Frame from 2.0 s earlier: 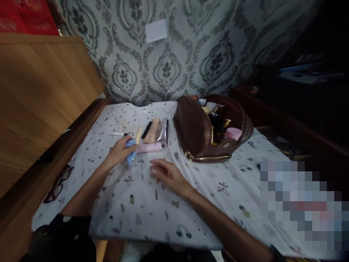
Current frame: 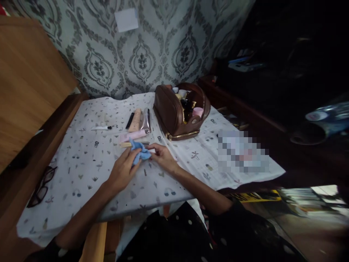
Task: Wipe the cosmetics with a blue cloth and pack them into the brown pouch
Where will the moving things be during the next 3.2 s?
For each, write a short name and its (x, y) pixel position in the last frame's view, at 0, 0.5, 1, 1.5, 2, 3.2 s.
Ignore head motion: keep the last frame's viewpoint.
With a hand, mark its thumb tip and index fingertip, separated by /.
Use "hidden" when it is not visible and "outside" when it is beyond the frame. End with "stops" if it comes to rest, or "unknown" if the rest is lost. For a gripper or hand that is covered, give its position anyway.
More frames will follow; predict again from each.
blue cloth: (140, 152) (143, 149) (142, 148) (140, 150) (137, 150) (128, 148)
small white cosmetic tube: (151, 151) (159, 147) (156, 143) (152, 147) (145, 155) (139, 151)
left hand: (140, 159)/(143, 150) (144, 154)/(144, 148) (145, 151)/(144, 149) (143, 148)/(143, 151) (143, 148)/(143, 147) (134, 143)/(133, 152)
right hand: (145, 153)/(146, 150) (153, 145)/(155, 146) (154, 145)/(154, 145) (150, 148)/(149, 150) (143, 159)/(144, 155) (149, 148)/(152, 157)

